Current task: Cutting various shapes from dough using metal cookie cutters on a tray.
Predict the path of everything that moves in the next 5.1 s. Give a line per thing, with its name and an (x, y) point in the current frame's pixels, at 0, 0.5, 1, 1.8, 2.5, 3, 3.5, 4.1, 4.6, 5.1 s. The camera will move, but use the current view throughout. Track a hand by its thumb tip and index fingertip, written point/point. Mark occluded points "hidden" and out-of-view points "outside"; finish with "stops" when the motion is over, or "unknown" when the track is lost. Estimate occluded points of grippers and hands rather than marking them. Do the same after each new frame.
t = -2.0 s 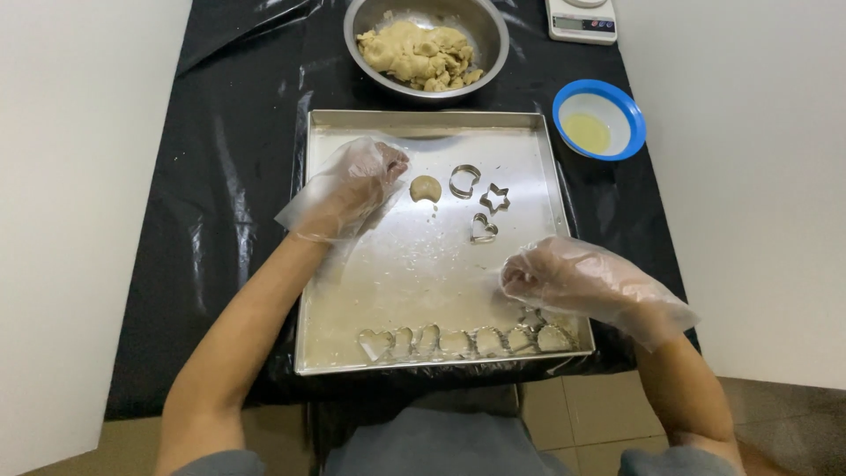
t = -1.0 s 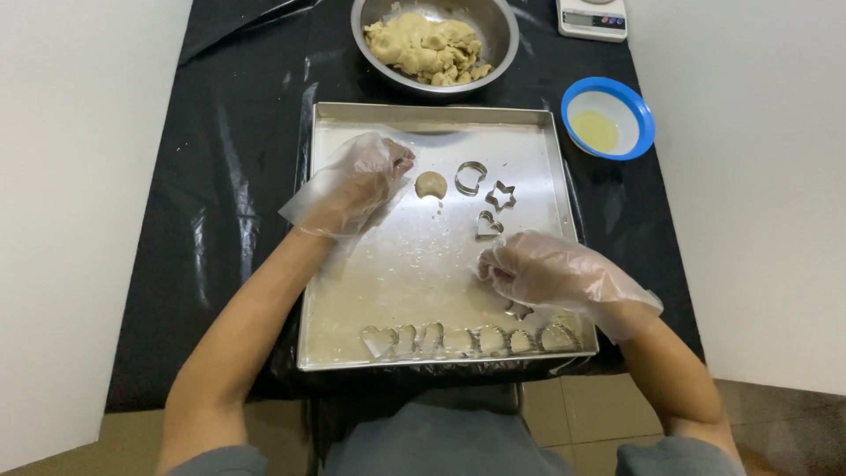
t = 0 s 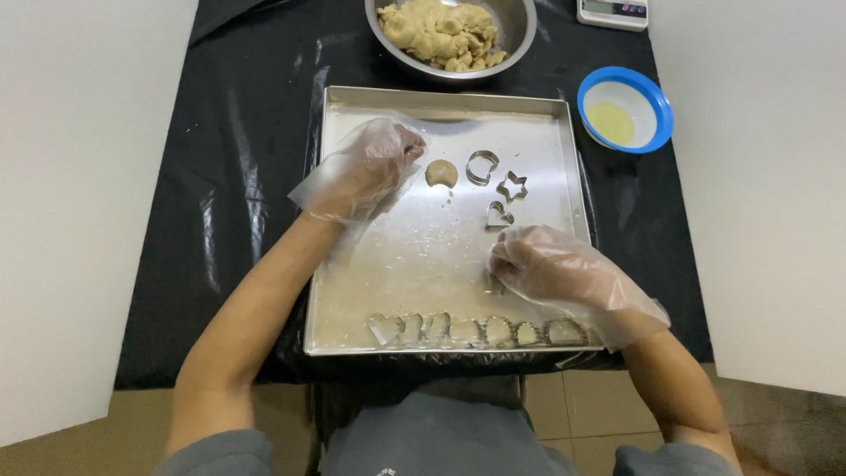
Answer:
large star-shaped metal cookie cutter: (498, 282) (394, 282) (354, 328) stops
crescent-shaped piece of dough: (442, 172) (442, 172) (442, 172) (442, 172) (442, 172) (442, 172) (443, 175) (454, 168) (454, 170) (456, 155)
left hand: (385, 126)/(390, 147) (405, 132)/(400, 144) (419, 142)/(414, 148) (437, 162)/(439, 154) (457, 212)/(440, 156) (433, 141)/(442, 132) (445, 186)/(434, 170) (443, 166)/(435, 166) (446, 172)/(454, 173) (467, 169)/(467, 134)
right hand: (494, 260)/(495, 276) (390, 276)/(399, 274) (362, 265)/(357, 263) (491, 138)/(488, 123) (483, 129)/(481, 124) (499, 148)/(494, 140) (471, 166)/(493, 129) (479, 173)/(497, 139) (482, 173)/(488, 145) (464, 163)/(467, 149)

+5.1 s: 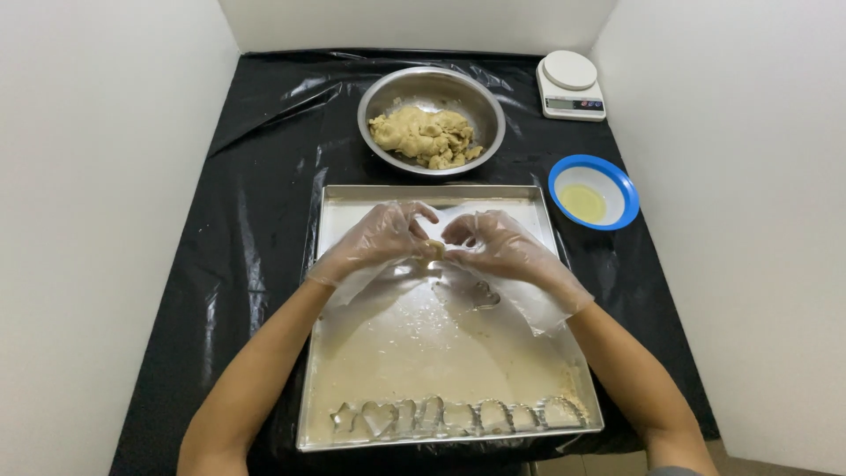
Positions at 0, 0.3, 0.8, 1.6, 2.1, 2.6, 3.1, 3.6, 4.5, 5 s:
crescent-shaped piece of dough: (435, 247) (435, 239) (438, 233) (440, 229) (438, 230) (438, 231) (439, 231) (438, 230) (432, 232) (362, 211)
left hand: (444, 261)/(443, 229) (451, 244)/(447, 209) (449, 245)/(446, 213) (435, 248)/(439, 200) (434, 246)/(437, 209) (428, 250)/(430, 218) (431, 250)/(432, 215) (409, 239)/(421, 188) (341, 181)/(339, 160) (345, 186)/(342, 163)
right hand: (442, 254)/(445, 240) (435, 247)/(440, 240) (443, 243)/(443, 237) (447, 235)/(446, 230) (444, 239)/(443, 232) (442, 240)/(441, 232) (444, 239)/(442, 231) (443, 237)/(444, 230) (431, 228)/(435, 214) (362, 212)/(365, 195)

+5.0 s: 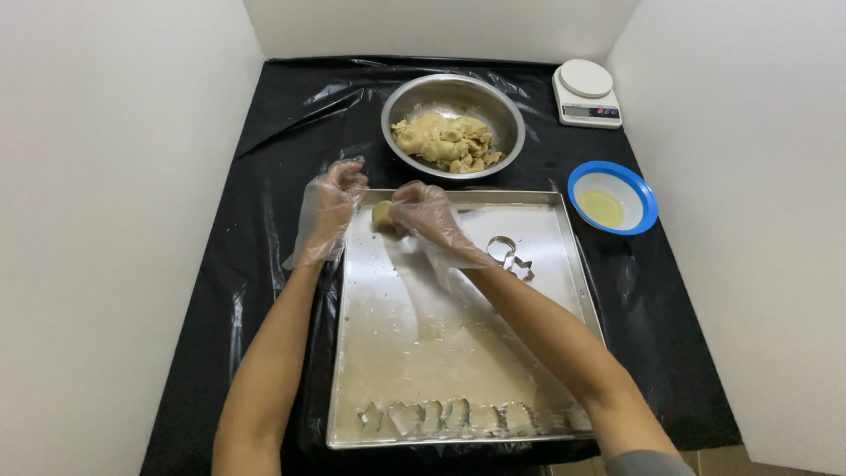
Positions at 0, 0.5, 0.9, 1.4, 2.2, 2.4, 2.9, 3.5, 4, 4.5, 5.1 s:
left hand: (366, 187)/(363, 165) (365, 186)/(364, 163) (365, 186)/(364, 165) (364, 185)/(362, 164) (364, 186)/(362, 165) (365, 184)/(363, 165) (366, 183)/(363, 166) (366, 182)/(365, 168) (367, 182)/(366, 166) (368, 180)/(370, 169) (405, 208)/(406, 206)
right hand: (384, 214)/(387, 196) (383, 218)/(382, 208) (379, 215)/(379, 207) (381, 213)/(380, 208) (377, 226)/(370, 211) (375, 235)/(372, 223) (379, 245)/(381, 241) (391, 267)/(392, 267) (430, 211)/(429, 214) (480, 141)/(481, 142) (504, 192)/(507, 190)

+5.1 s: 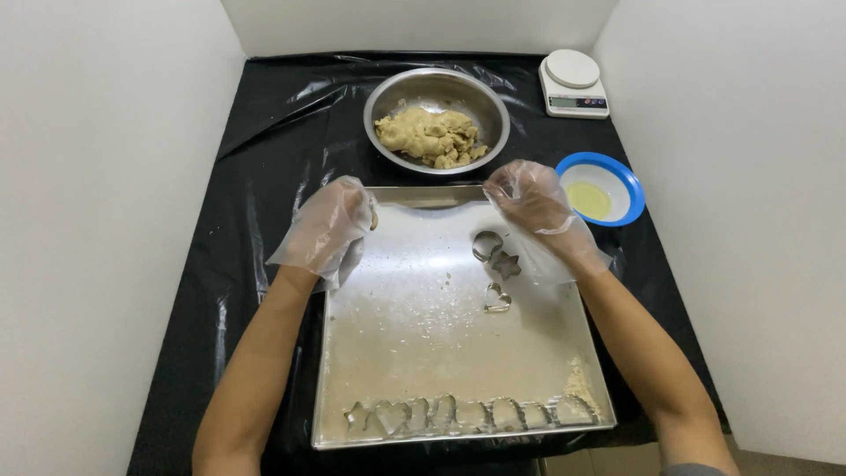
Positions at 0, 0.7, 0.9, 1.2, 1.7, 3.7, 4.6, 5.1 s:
left hand: (385, 206)/(387, 203) (411, 215)/(410, 213) (417, 225)/(416, 223) (425, 229)/(411, 226) (423, 239)/(417, 237) (392, 231)/(391, 225) (384, 207)/(388, 201) (375, 204)/(383, 205)
right hand: (488, 186)/(491, 184) (492, 240)/(494, 234) (484, 233)/(491, 230) (493, 226)/(497, 222) (447, 150)/(442, 127) (438, 128)/(450, 122) (444, 152)/(440, 140) (449, 121)/(442, 126)

